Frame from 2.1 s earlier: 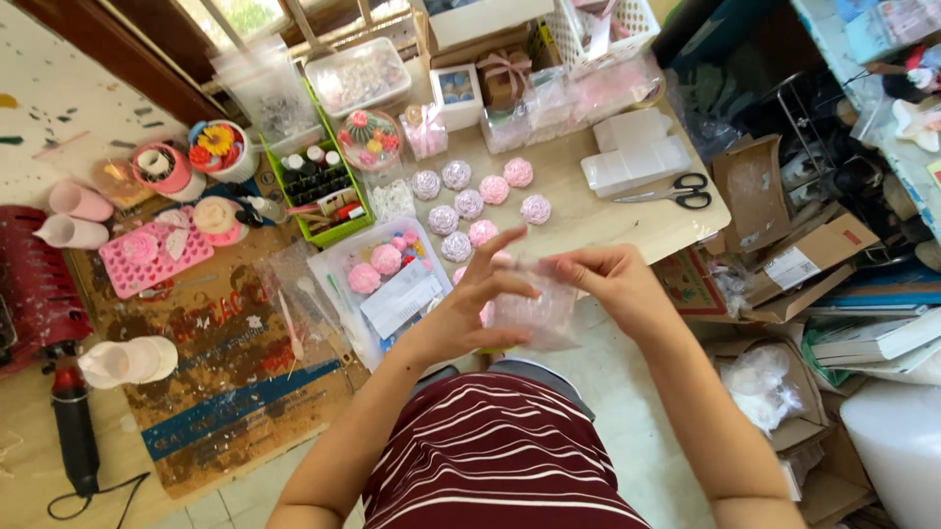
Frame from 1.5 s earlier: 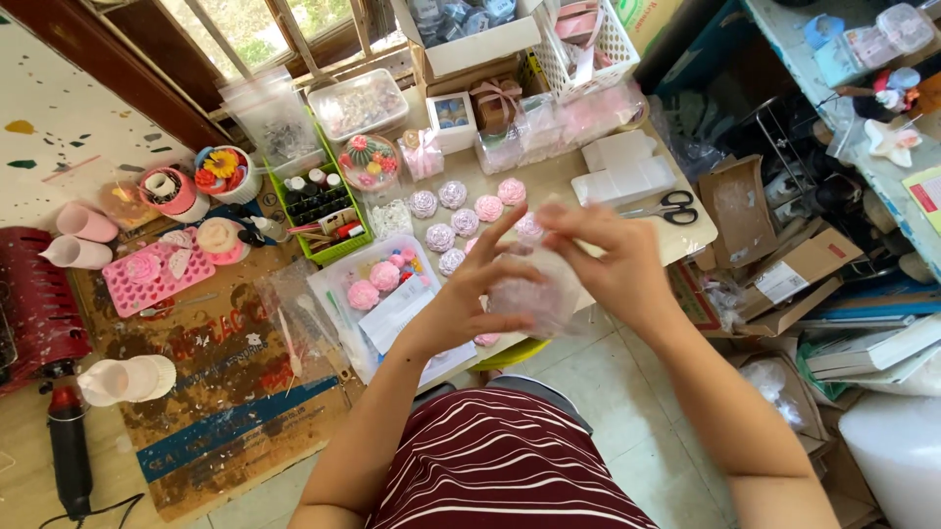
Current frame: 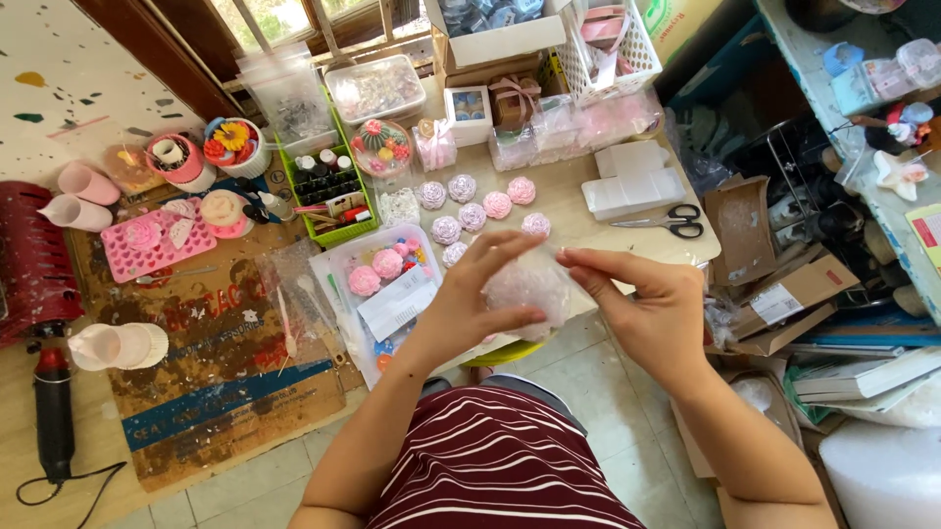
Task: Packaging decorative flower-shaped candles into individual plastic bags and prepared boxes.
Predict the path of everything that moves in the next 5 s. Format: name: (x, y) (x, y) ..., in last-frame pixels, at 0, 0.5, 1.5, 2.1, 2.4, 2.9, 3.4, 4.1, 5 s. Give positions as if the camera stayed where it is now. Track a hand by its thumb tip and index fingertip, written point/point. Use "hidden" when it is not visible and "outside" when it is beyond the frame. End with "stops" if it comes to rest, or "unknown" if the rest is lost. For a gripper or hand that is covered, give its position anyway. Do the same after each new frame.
clear plastic box with wrapped candle: (526, 289) (530, 305) (532, 295) (536, 305) (517, 308) (521, 152) (519, 122) stops
left hand: (537, 315)/(537, 233) (530, 317)/(523, 230) (531, 309)/(529, 254) (516, 353)/(501, 234) (524, 332)/(499, 268) (492, 278)/(440, 243) (357, 392)/(325, 391) (332, 343)/(324, 349) (280, 282)/(271, 293)
right hand: (571, 273)/(565, 249) (599, 269)/(592, 239) (562, 308)/(566, 266) (573, 277)/(559, 267) (546, 296)/(550, 272) (511, 167)/(544, 127) (496, 114)/(525, 83) (507, 134)/(522, 114) (560, 336)/(569, 326)

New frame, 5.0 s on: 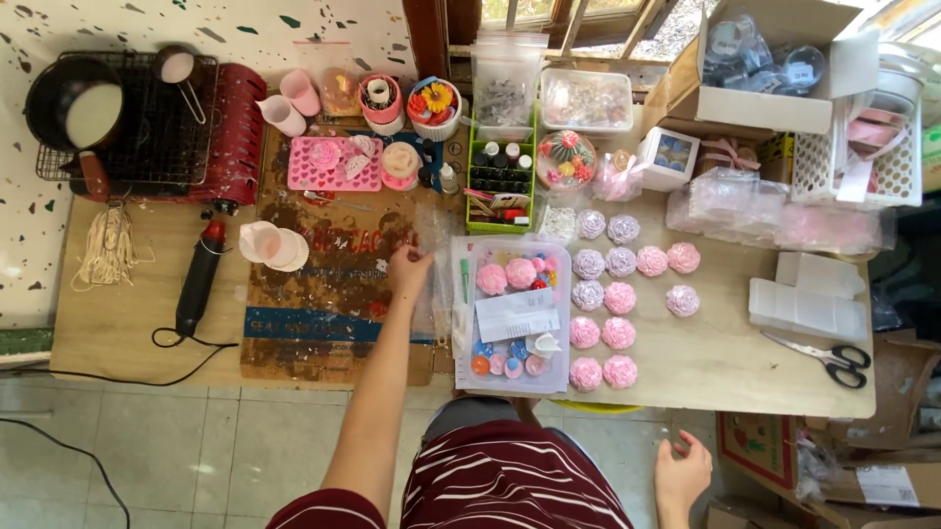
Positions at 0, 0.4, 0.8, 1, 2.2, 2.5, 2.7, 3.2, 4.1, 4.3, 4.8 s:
pale lilac flower candle: (682, 300) (682, 300) (682, 300) (682, 300) (619, 360) (610, 366) (605, 371) (610, 386) (491, 381) (495, 375) (511, 377)
bubble wrap sheet: (431, 269) (418, 265) (568, 306) (582, 326) (634, 338) (630, 355) (628, 363) (640, 373) (510, 388) (514, 367) (536, 376)
left hand: (431, 255)/(419, 260) (407, 240)/(397, 231) (554, 312)/(550, 296) (585, 318)/(573, 297) (621, 359)/(650, 321) (618, 379)/(653, 338) (608, 388)/(647, 347) (619, 426)/(661, 362) (517, 392)/(521, 358) (524, 384)/(521, 348) (543, 384)/(537, 349)
right hand: (668, 440)/(682, 434) (665, 420)/(678, 411) (575, 360)/(592, 319) (578, 345)/(585, 309) (655, 389)/(687, 344) (640, 408)/(673, 361) (632, 415)/(661, 367) (624, 425)/(669, 382) (591, 382)/(619, 345) (608, 338)/(627, 294) (606, 324)/(631, 290)

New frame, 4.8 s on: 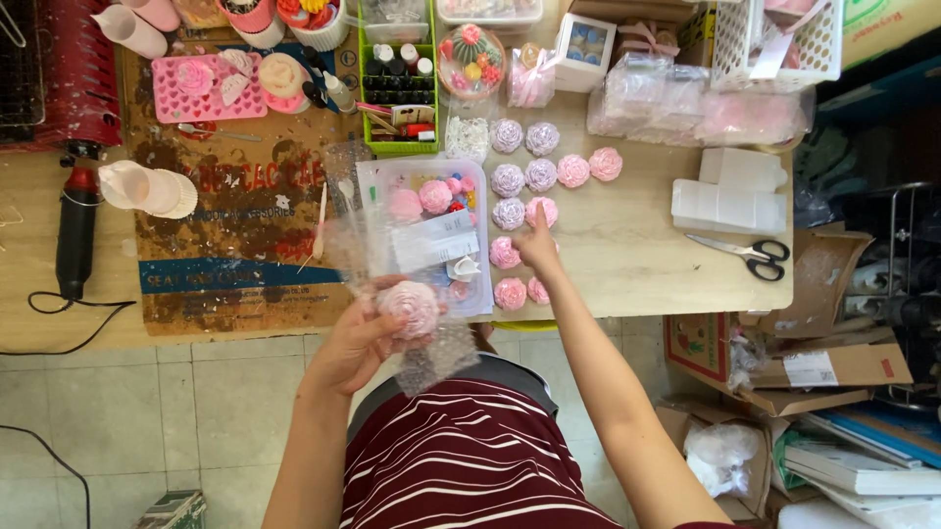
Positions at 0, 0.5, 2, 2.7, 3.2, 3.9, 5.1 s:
pale lilac flower candle: (409, 309) (505, 303) (513, 310) (517, 318) (507, 277) (513, 290) (573, 320)
bubble wrap sheet: (404, 306) (506, 314) (508, 339) (508, 347) (503, 309) (513, 311) (572, 322)
left hand: (401, 314)/(404, 276) (504, 307)/(518, 270) (498, 318)/(525, 279) (496, 321)/(527, 281) (501, 308)/(512, 241) (495, 322)/(528, 250) (568, 312)/(575, 284)
right hand: (516, 241)/(541, 201) (559, 255)/(552, 221) (538, 341)/(541, 330) (534, 370)/(517, 359) (484, 383)/(502, 336) (543, 354)/(522, 334) (582, 326)/(602, 309)

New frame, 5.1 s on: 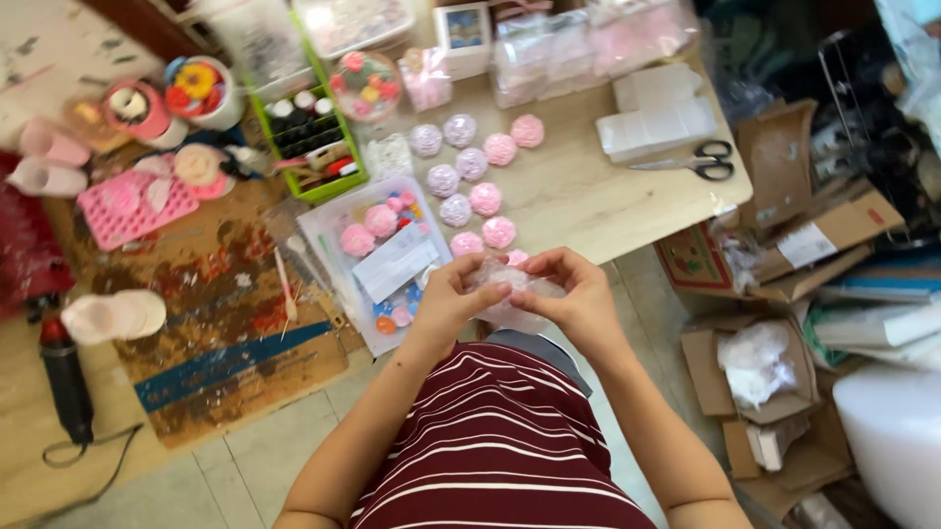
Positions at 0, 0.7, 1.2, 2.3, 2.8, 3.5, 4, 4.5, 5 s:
pale lilac flower candle: (507, 294) (561, 251) (558, 231) (528, 254) (510, 270) (518, 308) (528, 326) (532, 338) (489, 283)
bubble wrap sheet: (507, 295) (567, 255) (563, 234) (531, 256) (513, 272) (527, 310) (534, 328) (535, 339) (490, 285)
left hand: (501, 288)/(502, 260) (551, 225)/(552, 229) (545, 203)/(545, 211) (516, 223)/(527, 221) (500, 236)/(513, 236) (532, 349)/(530, 270) (534, 359)/(525, 259) (526, 369)/(527, 266) (502, 296)/(467, 220)
right hand: (515, 296)/(529, 274) (715, 225)/(680, 219) (727, 225)/(721, 223) (555, 276)/(587, 231) (516, 287)/(565, 233) (576, 270)/(579, 265) (557, 290)/(553, 288) (541, 305)/(518, 306) (496, 327)/(504, 257)

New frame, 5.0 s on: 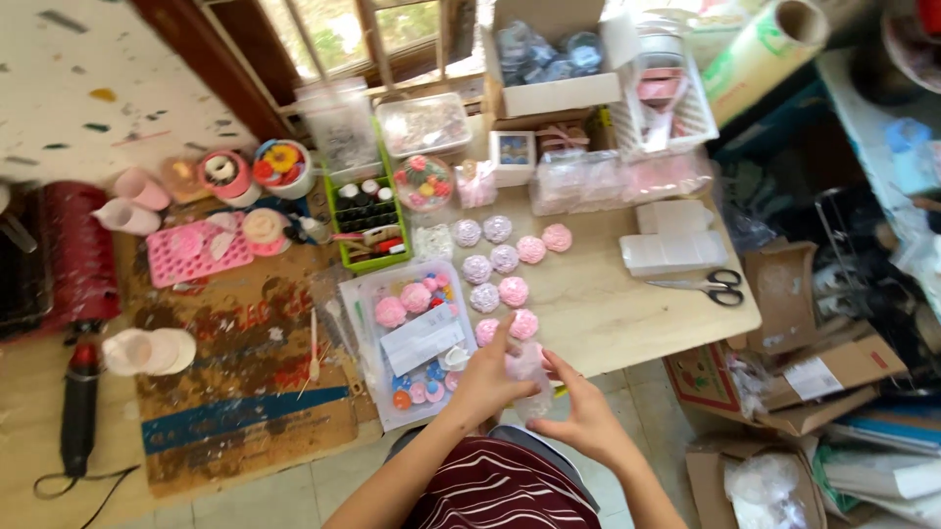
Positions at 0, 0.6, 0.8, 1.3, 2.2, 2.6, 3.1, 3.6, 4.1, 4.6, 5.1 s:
pale lilac flower candle: (526, 373) (555, 356) (588, 389) (652, 384) (625, 319) (616, 322) (606, 323) (610, 319) (614, 316) (618, 313) (606, 307)
bubble wrap sheet: (528, 376) (555, 357) (588, 390) (653, 386) (625, 316) (617, 320) (608, 320) (611, 318) (614, 315) (618, 313) (606, 307)
clear plastic box with white filler: (431, 241) (431, 241) (445, 230) (550, 272) (604, 318) (604, 323) (602, 323) (603, 325) (603, 321) (606, 316) (593, 312)
left hand: (538, 388)/(512, 312) (484, 264)/(479, 266) (432, 213)/(412, 210) (531, 264)/(527, 268) (604, 314)/(604, 314) (600, 317)/(599, 321) (603, 316)/(601, 319) (603, 318)/(600, 319) (609, 323)/(603, 329) (604, 299)/(596, 305) (598, 297)/(584, 288)
right hand: (530, 419)/(543, 350) (560, 379)/(552, 346) (601, 410)/(584, 377) (677, 409)/(635, 361) (636, 340)/(635, 309) (635, 330)/(628, 308) (622, 329)/(619, 313) (600, 333)/(617, 322) (602, 319)/(618, 317) (658, 311)/(651, 311) (630, 297)/(625, 294)

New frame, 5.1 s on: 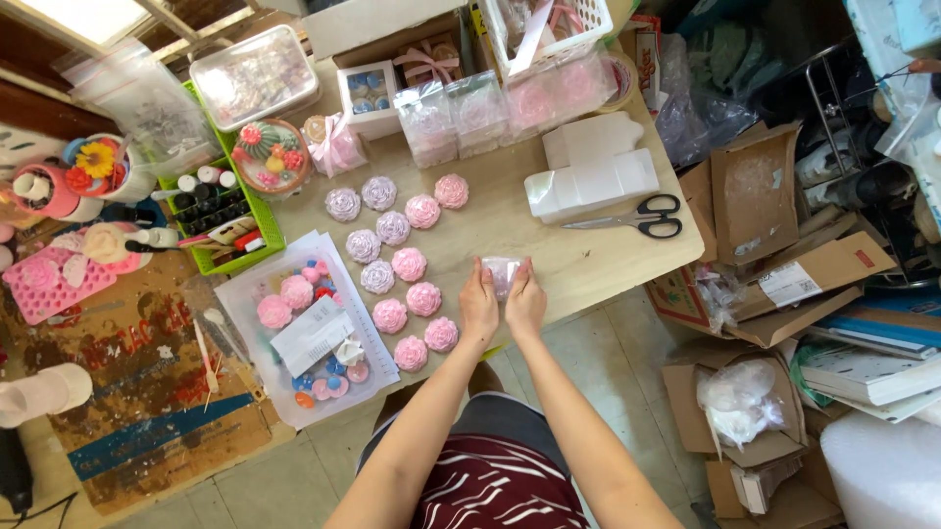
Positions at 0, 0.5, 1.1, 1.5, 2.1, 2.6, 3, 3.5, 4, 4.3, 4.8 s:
pale lilac flower candle: (500, 278) (502, 276) (540, 269) (580, 383) outside outside outside outside outside outside outside
bubble wrap sheet: (500, 278) (502, 276) (540, 269) (580, 383) outside outside outside outside outside outside outside
clear plastic box with white filler: (500, 276) (502, 275) (542, 267) (586, 385) outside outside outside outside outside outside outside
left hand: (486, 270)/(476, 257) (485, 269)/(477, 252) (536, 310)/(520, 239) (574, 440)/(579, 287) outside outside outside outside/(577, 528) outside/(566, 465) outside/(565, 453) outside/(533, 470)
right hand: (521, 265)/(525, 257) (526, 261)/(530, 247) (584, 257)/(573, 253) (667, 371)/(644, 307) (601, 490)/(581, 448) (557, 482)/(554, 450) outside/(626, 499) outside outside outside outside

